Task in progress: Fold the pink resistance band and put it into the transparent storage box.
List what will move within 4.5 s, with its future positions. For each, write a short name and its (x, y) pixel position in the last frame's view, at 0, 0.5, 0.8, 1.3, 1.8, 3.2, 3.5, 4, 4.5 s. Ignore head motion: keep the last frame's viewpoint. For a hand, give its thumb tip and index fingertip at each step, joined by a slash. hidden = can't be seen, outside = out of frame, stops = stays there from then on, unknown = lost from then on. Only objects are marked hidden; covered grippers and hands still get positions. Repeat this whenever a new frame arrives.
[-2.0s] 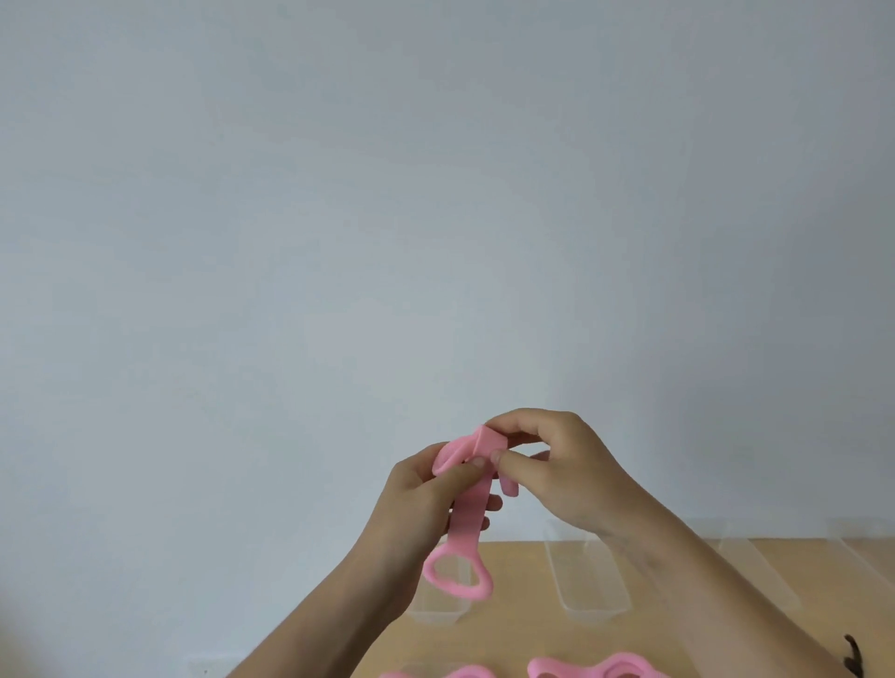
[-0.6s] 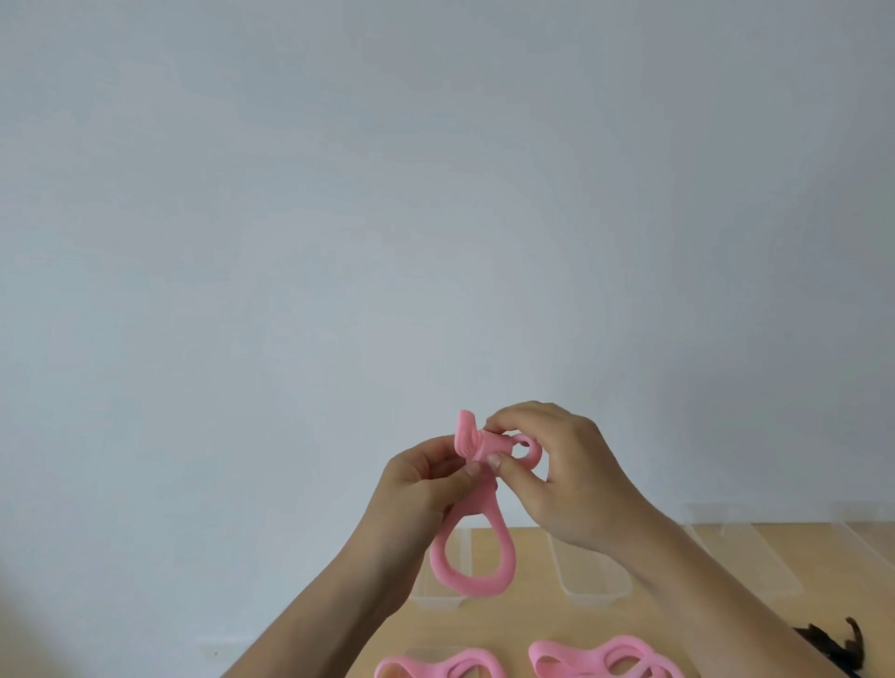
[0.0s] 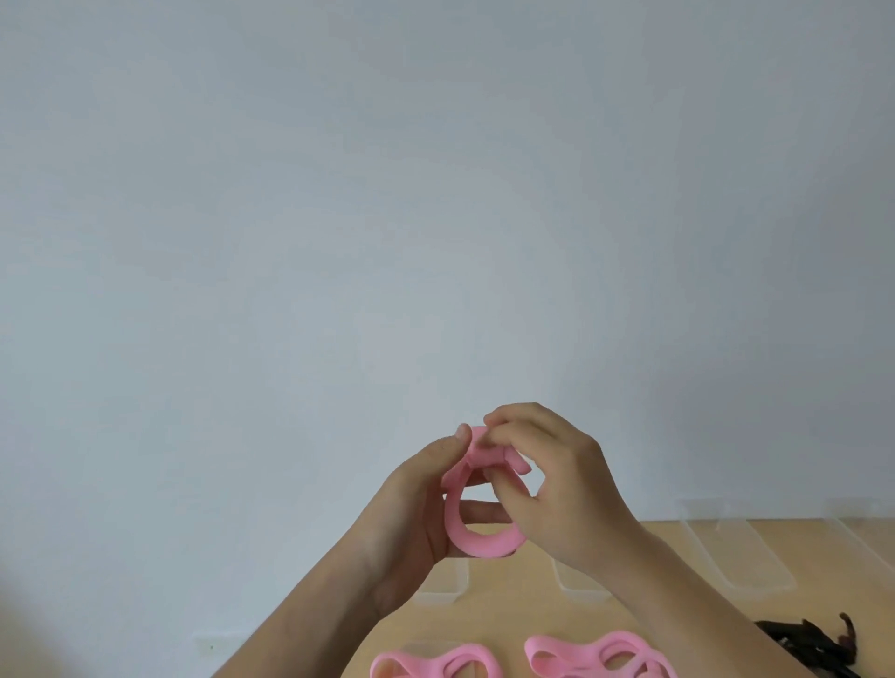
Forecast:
pink resistance band: (478, 482) (464, 509) (433, 513) (412, 589) (421, 554) (436, 544) (445, 538) stops
pink resistance band: hidden outside outside outside outside outside outside outside (441, 565)
left hand: (471, 427)/(515, 459) (457, 506)/(476, 479) (428, 512)/(435, 500) (405, 594)/(408, 571) (423, 530)/(431, 537) (402, 564)/(400, 562) (383, 613)/(383, 596) (384, 673)/(401, 657) (440, 559)/(439, 591)
right hand: (501, 460)/(483, 451) (473, 493)/(456, 475) (445, 519)/(431, 497) (405, 614)/(403, 567) (428, 557)/(415, 527) (447, 545)/(441, 526) (461, 614)/(467, 606) outside (482, 488)/(465, 477)

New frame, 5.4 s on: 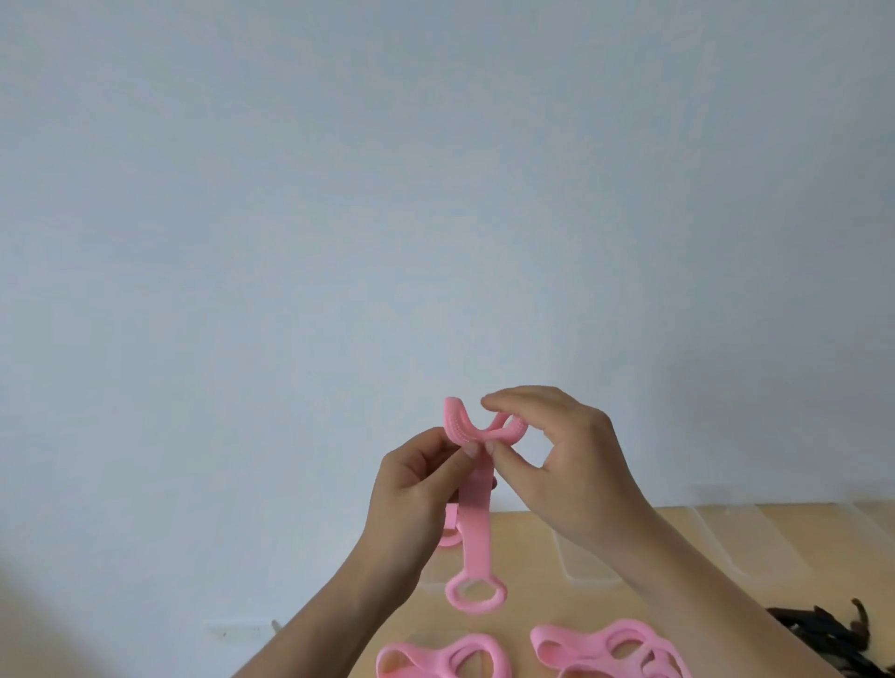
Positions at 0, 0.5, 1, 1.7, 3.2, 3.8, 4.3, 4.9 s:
pink resistance band: (477, 492) (507, 531) (512, 565) (481, 553) (479, 562) (473, 573) (478, 574) (485, 566)
left hand: (472, 443)/(491, 442) (494, 504)/(509, 469) (496, 504)/(500, 483) (485, 492)/(473, 481) (487, 505)/(498, 524) (470, 513)/(490, 509) (474, 513)/(481, 507) (467, 500)/(490, 520)
right hand: (501, 439)/(487, 404) (518, 464)/(510, 454) (515, 498)/(489, 483) (503, 483)/(487, 480) (507, 501)/(494, 493) (498, 524)/(486, 529) (499, 529)/(488, 505) (503, 521)/(504, 507)

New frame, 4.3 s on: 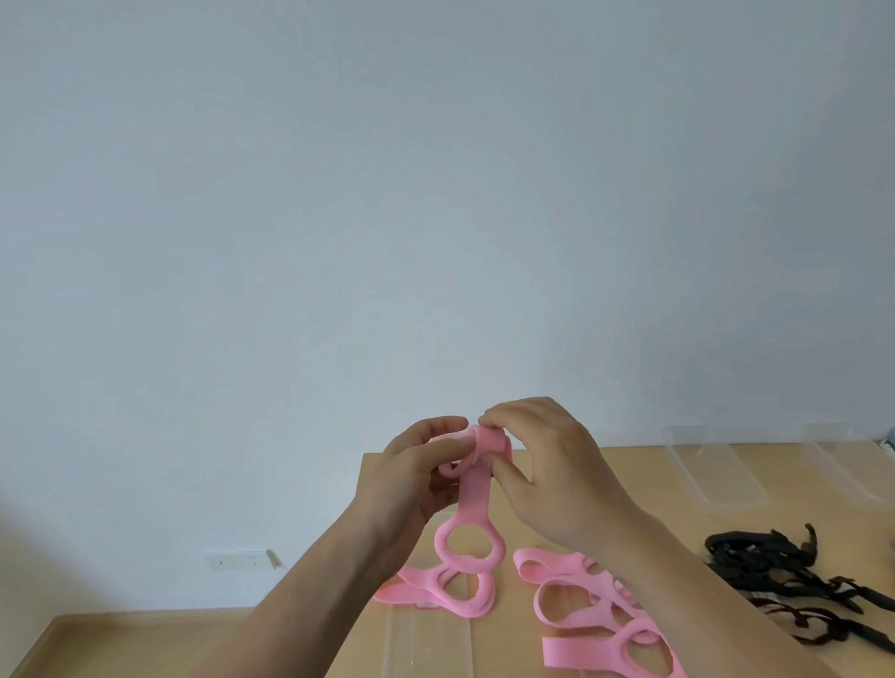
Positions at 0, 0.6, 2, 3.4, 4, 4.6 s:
pink resistance band: (474, 489) (480, 483) (436, 501) (410, 497) (424, 490) (442, 491)
left hand: (468, 438)/(475, 435) (463, 425)/(483, 447) (407, 442)/(469, 477) (404, 442)/(431, 463) (395, 472)/(397, 472) (385, 481)/(385, 482)
right hand: (493, 453)/(483, 430) (497, 446)/(498, 432) (438, 497)/(434, 477) (420, 505)/(409, 473) (431, 499)/(432, 479) (451, 485)/(451, 480)

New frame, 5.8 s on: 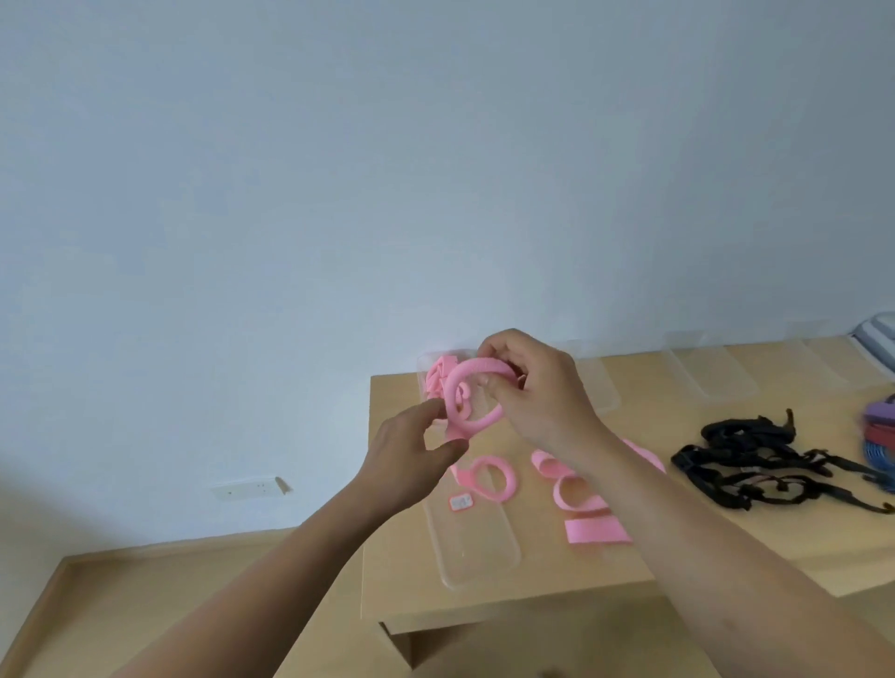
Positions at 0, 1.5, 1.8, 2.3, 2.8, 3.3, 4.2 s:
pink resistance band: (460, 432) (567, 348) (573, 335) (558, 396) (547, 368) (556, 380) (560, 375)
left hand: (460, 439)/(459, 415) (576, 260)/(606, 271) (575, 268)/(594, 294) (533, 272)/(562, 306) (541, 275)/(547, 303) (549, 368)/(574, 358) (576, 344)/(603, 337)
right hand: (492, 377)/(482, 369) (596, 269)/(595, 254) (578, 284)/(583, 278) (579, 316)/(569, 314) (567, 338)/(551, 307) (579, 318)/(586, 320) (582, 324)/(577, 321)

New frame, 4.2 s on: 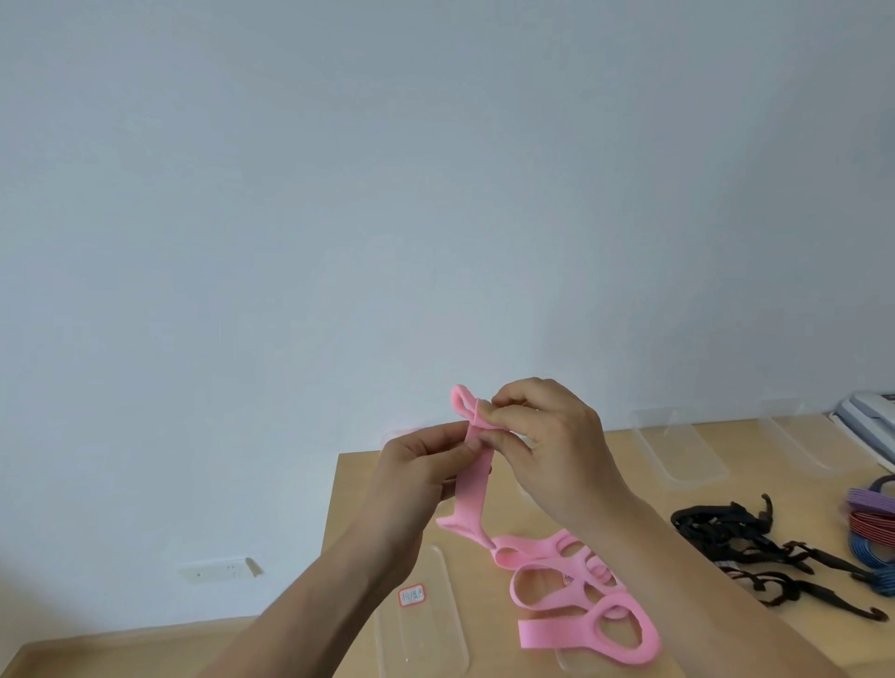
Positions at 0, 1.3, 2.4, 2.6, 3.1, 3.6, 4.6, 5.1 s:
pink resistance band: (474, 468) (465, 487) (488, 482) (485, 479) (481, 477) (472, 482) (415, 507) (375, 531)
left hand: (477, 440)/(502, 434) (426, 423)/(462, 438) (440, 414)/(499, 464) (439, 413)/(495, 460) (434, 403)/(493, 447) (436, 406)/(486, 453) (411, 451)/(447, 478) (371, 472)/(399, 493)
right hand: (488, 419)/(483, 416) (481, 454)/(468, 453) (498, 441)/(484, 419) (493, 444)/(480, 413) (506, 444)/(483, 418) (486, 471)/(477, 452) (430, 498)/(419, 489) (372, 577)/(370, 516)

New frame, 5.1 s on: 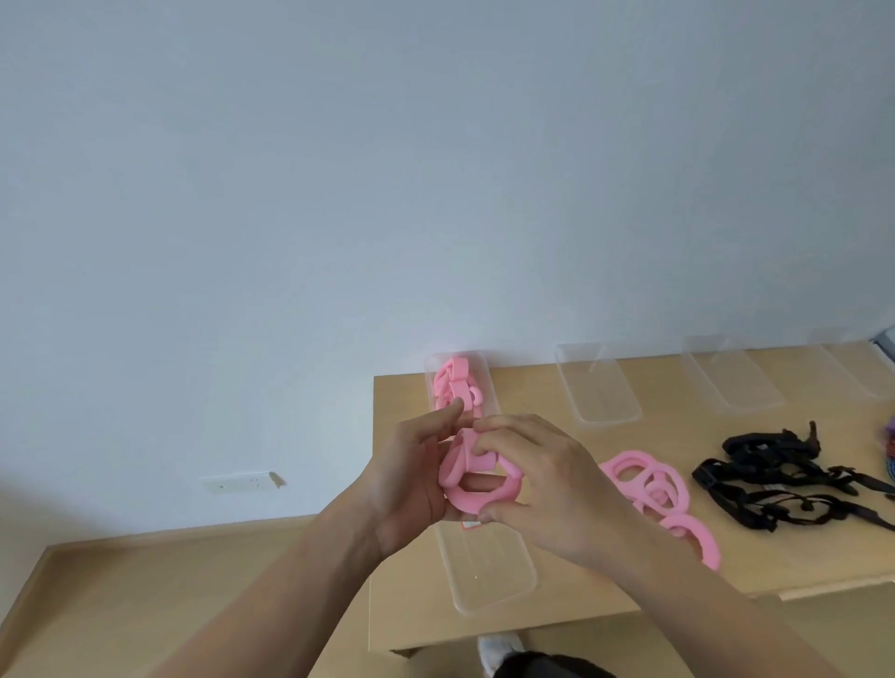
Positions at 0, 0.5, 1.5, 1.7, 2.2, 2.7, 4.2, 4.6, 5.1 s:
pink resistance band: (477, 472) (463, 430) (454, 423) (454, 422) (466, 414) stops
pink resistance band: (688, 535) (688, 535) (688, 535) (688, 535) (688, 535) (688, 535) (776, 456) outside outside
left hand: (475, 411)/(497, 430) (451, 373)/(477, 403) (436, 409)/(435, 416) (434, 406)/(431, 414) (454, 439)/(449, 427) (504, 466)/(498, 451) (743, 448)/(738, 458) outside outside
right hand: (479, 521)/(473, 457) (462, 457)/(464, 420) (470, 430)/(464, 428) (477, 428)/(462, 432) (513, 463)/(506, 459) (557, 501)/(548, 485) (830, 397)/(812, 388) outside outside

